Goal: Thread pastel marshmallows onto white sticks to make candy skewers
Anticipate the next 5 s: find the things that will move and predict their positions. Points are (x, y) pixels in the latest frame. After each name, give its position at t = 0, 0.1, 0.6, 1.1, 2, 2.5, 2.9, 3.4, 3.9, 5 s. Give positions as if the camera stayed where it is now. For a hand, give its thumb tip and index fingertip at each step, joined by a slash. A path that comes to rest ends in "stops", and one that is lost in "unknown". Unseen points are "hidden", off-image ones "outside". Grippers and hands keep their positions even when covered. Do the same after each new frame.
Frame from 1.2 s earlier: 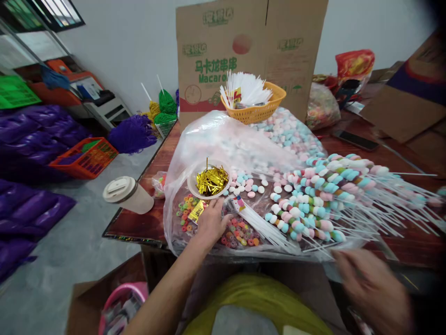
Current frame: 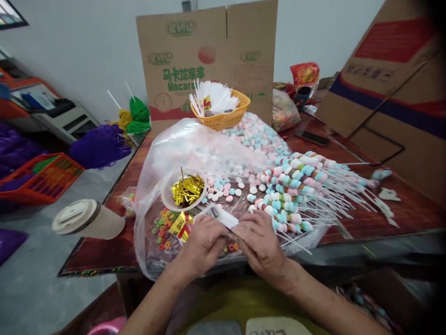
clear printed candy sleeve: (229, 236) (236, 243) (247, 241) (222, 238) (235, 235) (237, 238) (240, 237) (245, 241) (250, 251) (240, 242)
pastel marshmallow skewer with white end: hidden hidden hidden (278, 204) (271, 221) (272, 230) (276, 224) (264, 235) (258, 240) (251, 239)
left hand: (226, 236)/(229, 240) (234, 245)/(232, 252) (247, 249)/(240, 252) (216, 237)/(223, 234) (225, 246)/(223, 245) (221, 243)/(226, 239) (223, 245)/(229, 244) (251, 262)/(241, 233) (266, 284)/(261, 258) (241, 274)/(241, 255)
right hand: (238, 237)/(229, 231) (242, 246)/(235, 241) (254, 232)/(263, 251) (294, 214)/(290, 216) (291, 230)/(277, 220) (311, 226)/(287, 217) (314, 219)/(292, 210) (301, 228)/(277, 220) (284, 231)/(276, 233) (293, 237)/(278, 236)

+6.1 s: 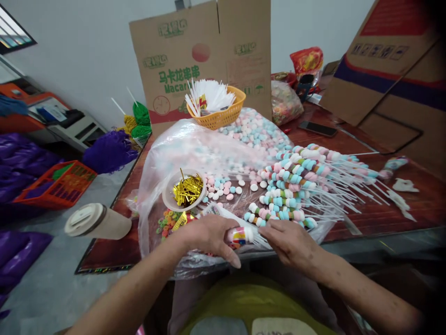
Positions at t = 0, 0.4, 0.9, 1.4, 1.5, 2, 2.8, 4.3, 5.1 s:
clear printed candy sleeve: (238, 236) (243, 237) (235, 240) (226, 265) (230, 281) (246, 266) (226, 328) (166, 271) (225, 254)
pastel marshmallow skewer with white end: (240, 235) (243, 237) (230, 255) (211, 279) (216, 296) (244, 283) outside (166, 279) (225, 267)
gold twist tie: hidden hidden hidden hidden hidden hidden hidden (178, 186) (223, 233)
left hand: (243, 265)/(239, 238) (253, 261)/(248, 246) (246, 251)/(245, 233) (229, 258)/(229, 271) (236, 271)/(234, 284) (241, 265)/(238, 283) unknown
right hand: (271, 235)/(263, 238) (259, 242)/(251, 244) (239, 233)/(244, 241) (249, 236)/(258, 247) (251, 249)/(260, 259) (245, 271)/(251, 276) (247, 295)/(228, 285) (178, 193)/(181, 188) (231, 239)/(225, 214)

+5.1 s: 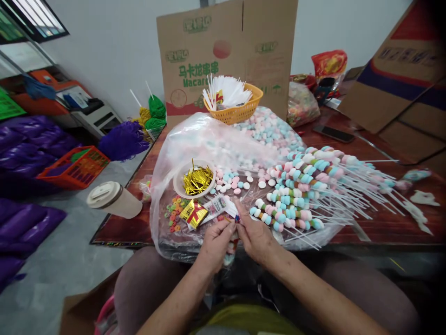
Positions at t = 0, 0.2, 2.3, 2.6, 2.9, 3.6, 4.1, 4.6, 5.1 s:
clear printed candy sleeve: hidden hidden (225, 204) (223, 201) (236, 222) (256, 242) (239, 225) (243, 232) (247, 231)
pastel marshmallow skewer with blue end: (301, 221) (301, 221) (301, 221) (301, 221) (301, 221) (301, 221) (288, 213) (283, 240) (287, 239)
left hand: (236, 225)/(236, 236) (238, 232)/(236, 242) (225, 209)/(224, 197) (220, 207)/(220, 200) (230, 220)/(234, 220) (256, 244)/(250, 256) (231, 229)/(237, 232) (235, 229)/(238, 241) (235, 227)/(231, 244)
right hand: (238, 227)/(233, 204) (241, 233)/(232, 226) (333, 258)/(329, 249) (227, 199)/(229, 199) (242, 220)/(239, 222) (261, 244)/(265, 254) (307, 226)/(300, 222) (341, 253)/(318, 239) (344, 255)/(320, 243)

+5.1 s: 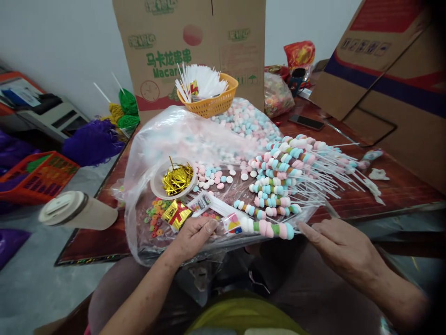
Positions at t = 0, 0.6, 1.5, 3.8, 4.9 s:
left hand: (215, 223)/(213, 242) (218, 226)/(219, 242) (219, 227)/(218, 241) (223, 235)/(224, 239) (221, 230)/(217, 248)

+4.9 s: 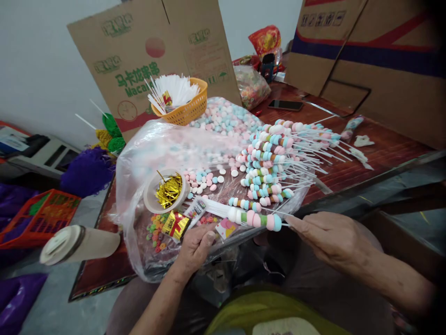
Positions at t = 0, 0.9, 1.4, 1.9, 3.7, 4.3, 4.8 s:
clear printed candy sleeve: (224, 230) (228, 236) (223, 234) (225, 236) (225, 236) (231, 241) (232, 235)
pastel marshmallow skewer with blue end: (255, 220) (258, 222) (258, 231) (257, 240) (254, 232) (248, 233) (247, 229)
left hand: (213, 233)/(214, 250) (230, 260)/(226, 230) (227, 248)/(219, 249) (230, 242)/(228, 228) (232, 244)/(228, 227) (246, 256)/(234, 245) (244, 262)/(244, 234)

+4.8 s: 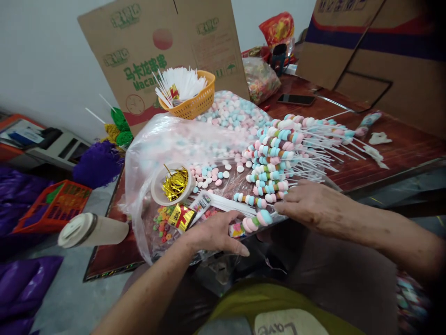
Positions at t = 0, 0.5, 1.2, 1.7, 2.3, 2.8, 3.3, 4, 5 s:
clear printed candy sleeve: (236, 229) (239, 231) (237, 227) (235, 224) (228, 231) (225, 238) (217, 234) (224, 231) (219, 229)
pastel marshmallow skewer with blue end: (252, 223) (247, 229) (238, 227) (235, 224) (222, 233) (221, 240) (223, 231) (222, 231) (220, 227)
left hand: (248, 255)/(248, 229) (254, 253)/(247, 235) (242, 248)/(242, 232) (241, 238)/(235, 220) (206, 260)/(210, 255) (220, 267)/(224, 250) (212, 257)/(219, 242) (231, 254)/(233, 231) (216, 245)/(227, 229)
right hand: (284, 212)/(278, 215) (282, 224)/(274, 223) (264, 225)/(258, 226) (241, 219)/(251, 227) (274, 214)/(282, 221) (267, 216)/(279, 225) (271, 208)/(290, 220) (248, 214)/(264, 223) (255, 201)/(276, 212)

